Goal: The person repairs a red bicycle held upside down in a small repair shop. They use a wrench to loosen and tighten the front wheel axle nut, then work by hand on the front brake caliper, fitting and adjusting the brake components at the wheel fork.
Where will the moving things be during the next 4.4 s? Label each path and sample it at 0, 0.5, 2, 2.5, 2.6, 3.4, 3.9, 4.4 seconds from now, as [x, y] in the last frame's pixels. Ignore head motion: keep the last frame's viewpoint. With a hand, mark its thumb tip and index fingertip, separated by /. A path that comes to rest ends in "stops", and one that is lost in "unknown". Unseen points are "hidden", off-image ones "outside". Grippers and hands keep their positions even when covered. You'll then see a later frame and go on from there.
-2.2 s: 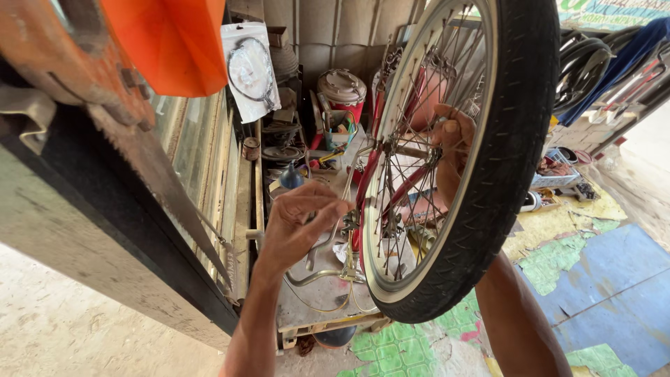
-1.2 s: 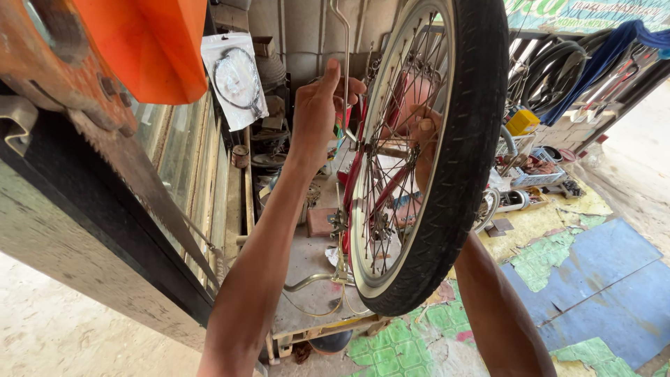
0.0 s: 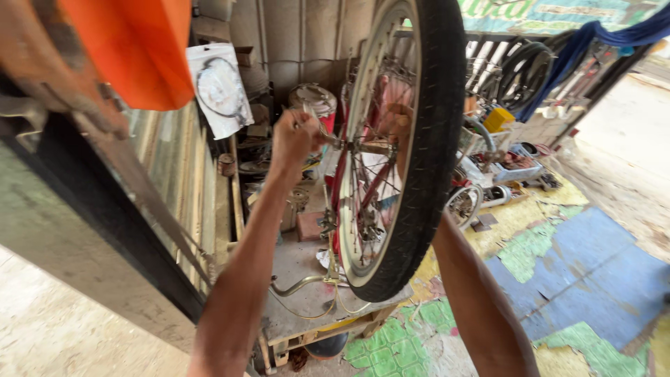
long silver offset ring wrench: [312, 121] [322, 85] [321, 97] [313, 198] [312, 199] [311, 194] [324, 153] [324, 148]
left hand: [318, 125]/[315, 118] [305, 91]/[329, 99] [308, 94]/[326, 108] [317, 186]/[316, 175] [317, 192]/[314, 181] [324, 182]/[324, 167] [328, 142]/[333, 142] [322, 142]/[330, 144]

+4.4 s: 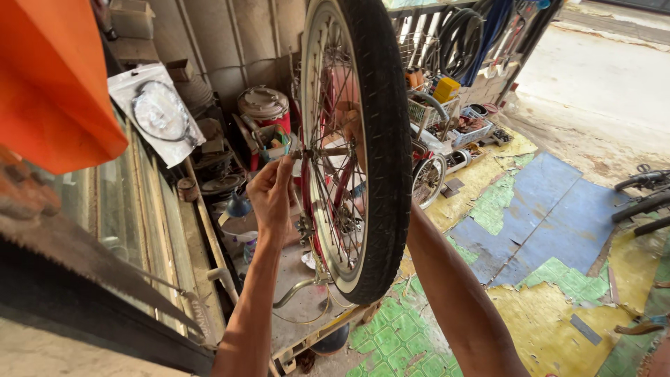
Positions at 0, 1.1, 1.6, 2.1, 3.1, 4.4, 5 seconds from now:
long silver offset ring wrench: [289, 165] [276, 213] [287, 180] [292, 171] [287, 172] [280, 210] [287, 189]
left hand: [286, 160]/[295, 160] [291, 149]/[291, 163] [294, 145]/[301, 160] [292, 155]/[295, 161] [284, 152]/[291, 151] [295, 149]/[295, 162] [295, 155]/[291, 160]

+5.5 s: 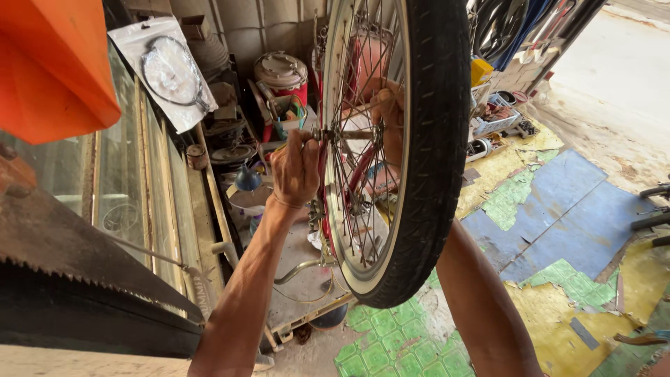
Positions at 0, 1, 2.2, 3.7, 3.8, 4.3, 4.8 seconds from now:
long silver offset ring wrench: [309, 157] [290, 211] [282, 202] [295, 184] [297, 183] [302, 185] [301, 175]
left hand: [309, 138]/[311, 142] [303, 137]/[309, 154] [311, 132]/[303, 150] [310, 185]/[295, 206] [310, 193]/[298, 199] [308, 192]/[299, 193] [309, 181]/[301, 183]

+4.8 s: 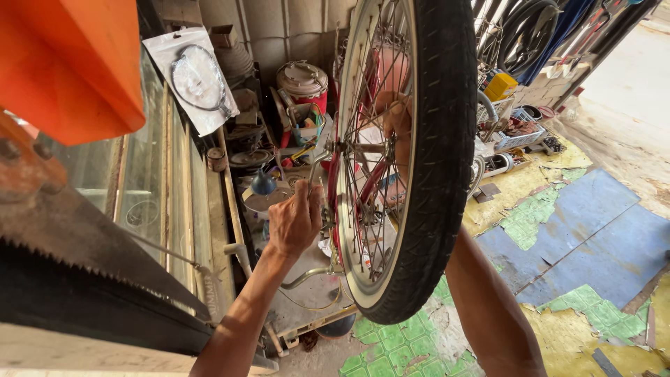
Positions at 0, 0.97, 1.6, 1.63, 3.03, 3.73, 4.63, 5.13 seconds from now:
long silver offset ring wrench: [312, 183] [303, 182] [318, 294] [322, 301] [328, 155] [323, 160] [320, 206] [300, 265]
bicycle front wheel with black and white tire: [389, 149] [385, 154] [386, 152] [386, 152] [386, 152] [386, 152] [382, 163] [384, 170]
left hand: [319, 190]/[311, 191] [313, 184]/[305, 193] [320, 296]/[328, 312] [325, 304]/[334, 320] [334, 149]/[334, 138] [325, 150]/[331, 148] [322, 155]/[328, 154] [294, 222]/[293, 221]
right hand: [405, 119]/[402, 102] [403, 126]/[408, 103] [370, 291]/[362, 276] [362, 299]/[354, 288] [418, 177]/[421, 153] [409, 180]/[409, 159] [406, 241]/[398, 240] [304, 314]/[302, 285]

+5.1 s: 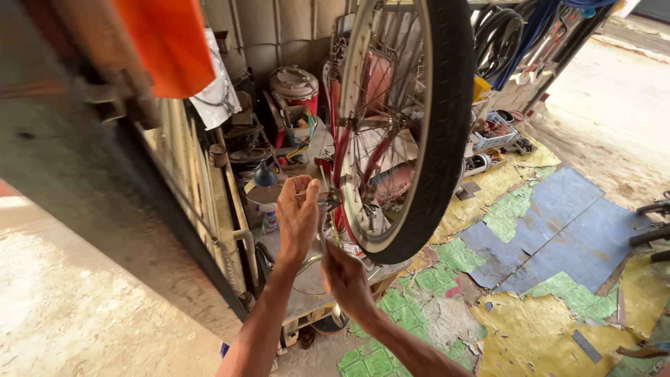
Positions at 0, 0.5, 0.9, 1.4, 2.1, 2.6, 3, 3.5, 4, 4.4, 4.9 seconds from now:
long silver offset ring wrench: [320, 222] [318, 198] [330, 191] [332, 181] [329, 177] hidden hidden hidden [426, 255] [417, 226] [383, 205]
short steel wrench: hidden hidden hidden hidden hidden hidden hidden hidden [427, 262] [418, 232] [383, 211]
left hand: [315, 182]/[312, 184] [323, 141]/[323, 135] [339, 127]/[337, 122] [343, 124]/[343, 121] [343, 128]/[340, 117] [322, 129]/[322, 114] [328, 240]/[327, 234] [415, 266]/[406, 259] [424, 240]/[412, 236] [411, 212]/[401, 208] [382, 204]/[369, 202]
right hand: [325, 265]/[321, 242] [317, 208]/[314, 184] [327, 225]/[318, 202] [332, 206]/[320, 197] [322, 200]/[308, 190] [307, 210]/[295, 206] [322, 281]/[317, 272] [413, 289]/[411, 290] [427, 262]/[423, 264] [416, 233]/[415, 232] [386, 212]/[382, 211]

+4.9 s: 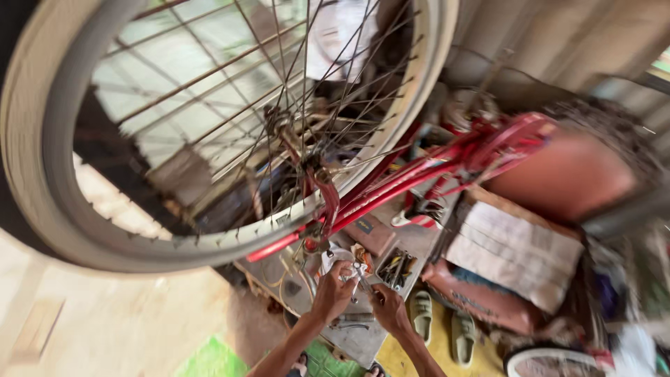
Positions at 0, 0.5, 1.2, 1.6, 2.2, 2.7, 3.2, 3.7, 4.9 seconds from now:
long silver offset ring wrench: [362, 279] [352, 269] [348, 273] [360, 279] stops
short steel wrench: [367, 287] [344, 277] [343, 272] [347, 279] stops
left hand: [358, 276]/[352, 259] [307, 268]/[294, 259] [305, 264]/[286, 249] [318, 262]/[290, 246] [322, 243]/[300, 225] [295, 232]/[295, 223] [287, 222]/[293, 212] [292, 214]/[291, 208] [297, 171]/[313, 155]
right hand: [367, 291]/[368, 286] [360, 277]/[355, 266] [349, 254]/[349, 246] [394, 201]/[394, 191] [382, 165]/[387, 162] [381, 161]/[389, 158] [389, 152]/[386, 147] [384, 149]/[378, 144] [388, 161]/[375, 168]

